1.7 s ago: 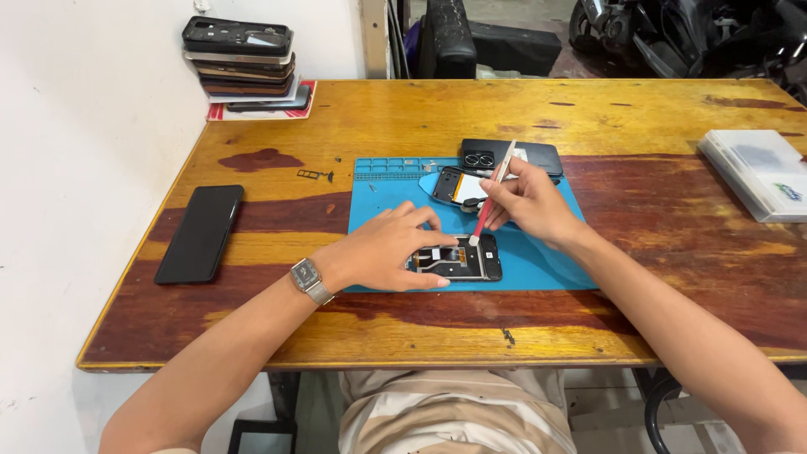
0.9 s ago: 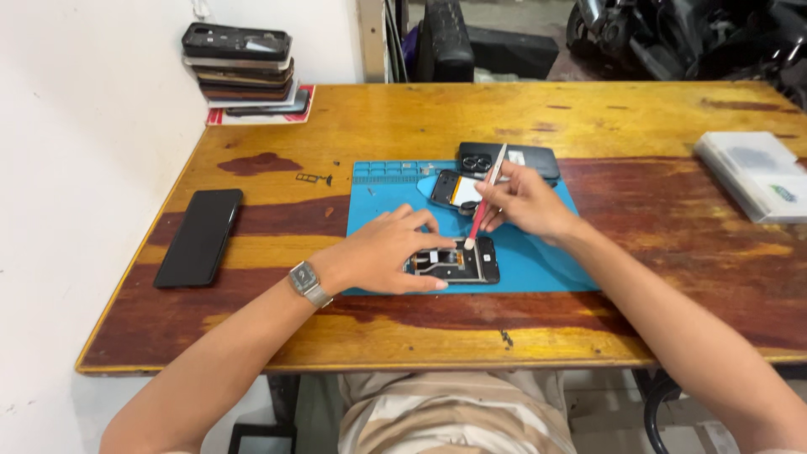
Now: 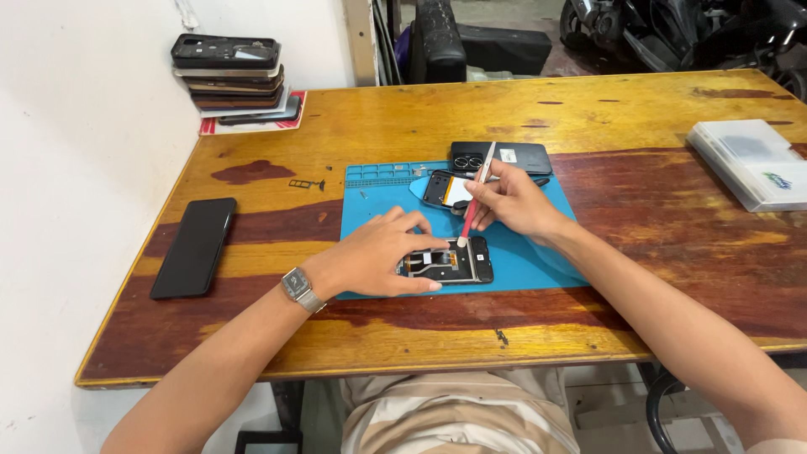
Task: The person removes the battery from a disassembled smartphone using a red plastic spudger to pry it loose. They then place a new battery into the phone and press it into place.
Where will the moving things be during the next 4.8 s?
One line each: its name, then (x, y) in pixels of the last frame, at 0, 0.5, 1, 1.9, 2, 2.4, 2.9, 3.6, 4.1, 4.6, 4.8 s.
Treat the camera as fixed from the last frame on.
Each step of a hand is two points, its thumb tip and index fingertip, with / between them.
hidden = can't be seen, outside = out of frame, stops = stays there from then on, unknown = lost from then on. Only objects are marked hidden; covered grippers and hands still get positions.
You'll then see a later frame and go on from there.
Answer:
red-handled metal spudger: (478, 194) (476, 194) (472, 195) (457, 214) (456, 217) (466, 207) (470, 222) stops
right hand: (472, 183)/(472, 186) (470, 182)/(469, 184) (469, 180)/(469, 183) (449, 222)/(453, 216) (448, 226)/(450, 220) (456, 228)/(458, 228) (458, 245)/(459, 244) (462, 236)/(462, 234) (461, 242)/(459, 239) (463, 237)/(461, 233) (458, 232)/(468, 233)

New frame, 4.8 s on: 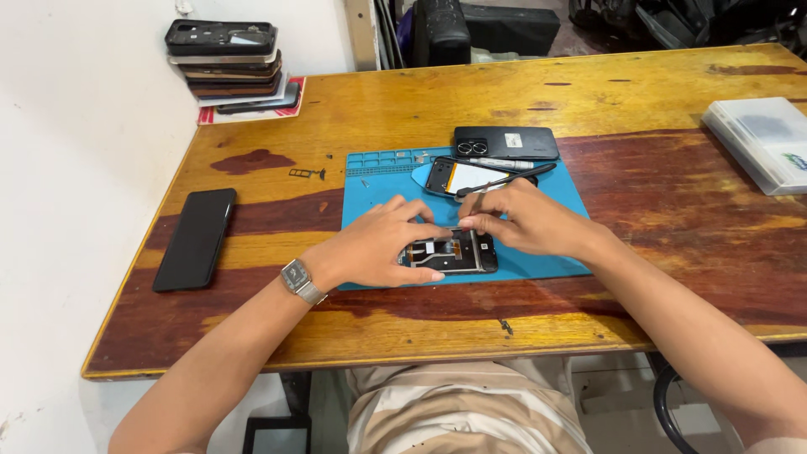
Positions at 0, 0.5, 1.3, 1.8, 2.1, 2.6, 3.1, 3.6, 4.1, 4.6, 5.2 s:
red-handled metal spudger: (475, 208) (474, 208) (482, 177) (484, 174) (485, 177) (484, 175) (482, 177) stops
right hand: (462, 223)/(472, 224) (461, 231)/(463, 229) (471, 186)/(469, 203) (468, 189)/(473, 205) (470, 187)/(478, 210) (469, 188)/(475, 208) stops

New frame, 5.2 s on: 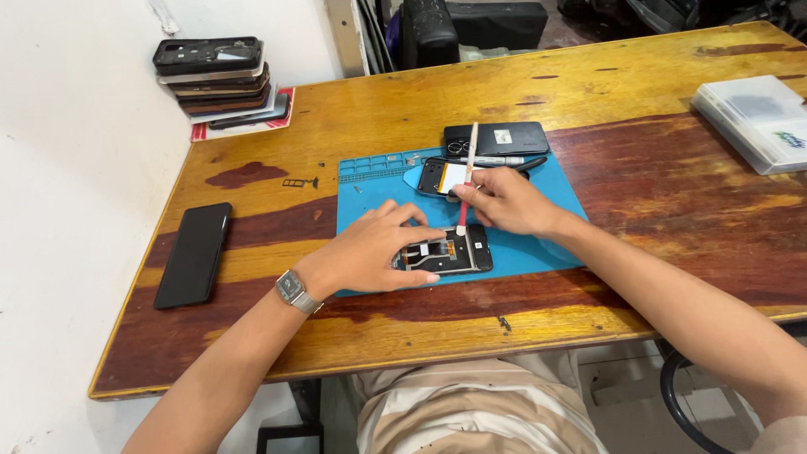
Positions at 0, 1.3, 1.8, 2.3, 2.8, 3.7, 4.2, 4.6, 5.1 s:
red-handled metal spudger: (468, 179) (466, 178) (468, 177) (467, 179) (467, 179) (485, 151) (479, 160) (466, 188) (464, 189)
left hand: (428, 283)/(440, 239) (429, 283)/(441, 238) (429, 281)/(440, 237) (428, 283)/(440, 238) (428, 282)/(440, 237) (454, 283)/(458, 242) (455, 283)/(453, 238) (442, 285)/(432, 219) (435, 276)/(428, 213)
right hand: (458, 187)/(461, 203) (456, 188)/(456, 202) (455, 188)/(453, 202) (455, 186)/(459, 208) (454, 189)/(459, 208) (470, 159)/(476, 182) (463, 170)/(465, 188) (453, 202)/(467, 222) (455, 200)/(468, 219)

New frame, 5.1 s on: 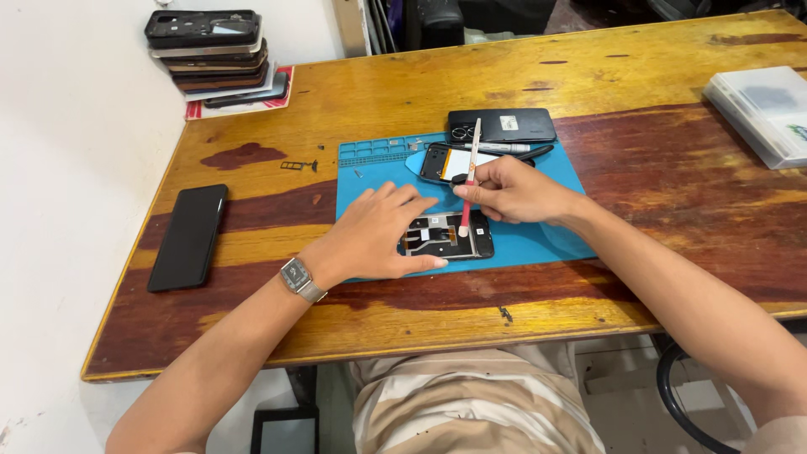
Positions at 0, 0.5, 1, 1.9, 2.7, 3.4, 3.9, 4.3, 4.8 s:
left hand: (439, 267)/(432, 201) (419, 274)/(413, 218) (419, 271)/(410, 218) (420, 271)/(412, 216) (419, 270)/(412, 217) (420, 271)/(412, 216) (431, 268)/(416, 212) (433, 253)/(415, 227) (434, 288)/(436, 250)
right hand: (461, 189)/(472, 209) (456, 195)/(474, 214) (447, 198)/(461, 217) (447, 197)/(459, 219) (448, 197)/(460, 219) (449, 196)/(460, 218) (454, 190)/(464, 211) (453, 192)/(462, 211) (464, 178)/(462, 196)

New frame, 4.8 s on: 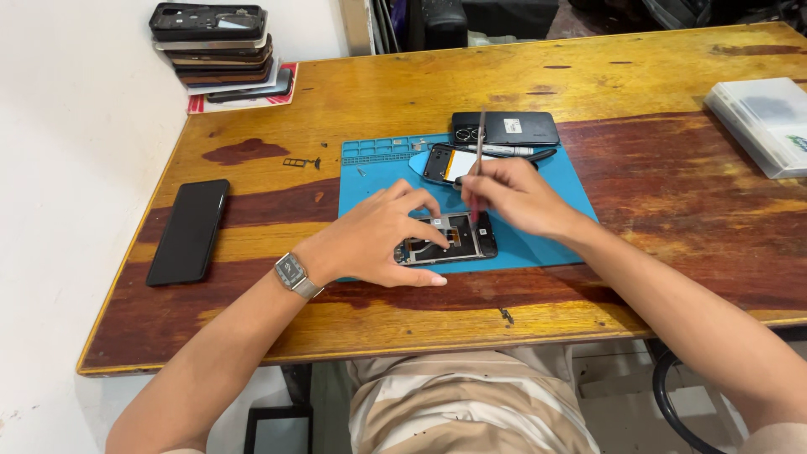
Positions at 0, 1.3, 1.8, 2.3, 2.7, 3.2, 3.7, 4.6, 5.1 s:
red-handled metal spudger: (478, 170) (463, 171) (488, 171) (478, 189) stops
left hand: (437, 288)/(439, 251) (404, 172)/(402, 173) (437, 225)/(430, 223) (438, 270)/(432, 245) (438, 281)/(436, 252) (430, 271)/(437, 251) stops
right hand: (468, 180)/(466, 198) (473, 177)/(474, 177) (485, 162)/(476, 185) (472, 172)/(473, 203) (469, 176)/(472, 204) (464, 183)/(471, 210) (464, 180)/(471, 208) (463, 179)/(468, 205) (467, 171)/(471, 201)

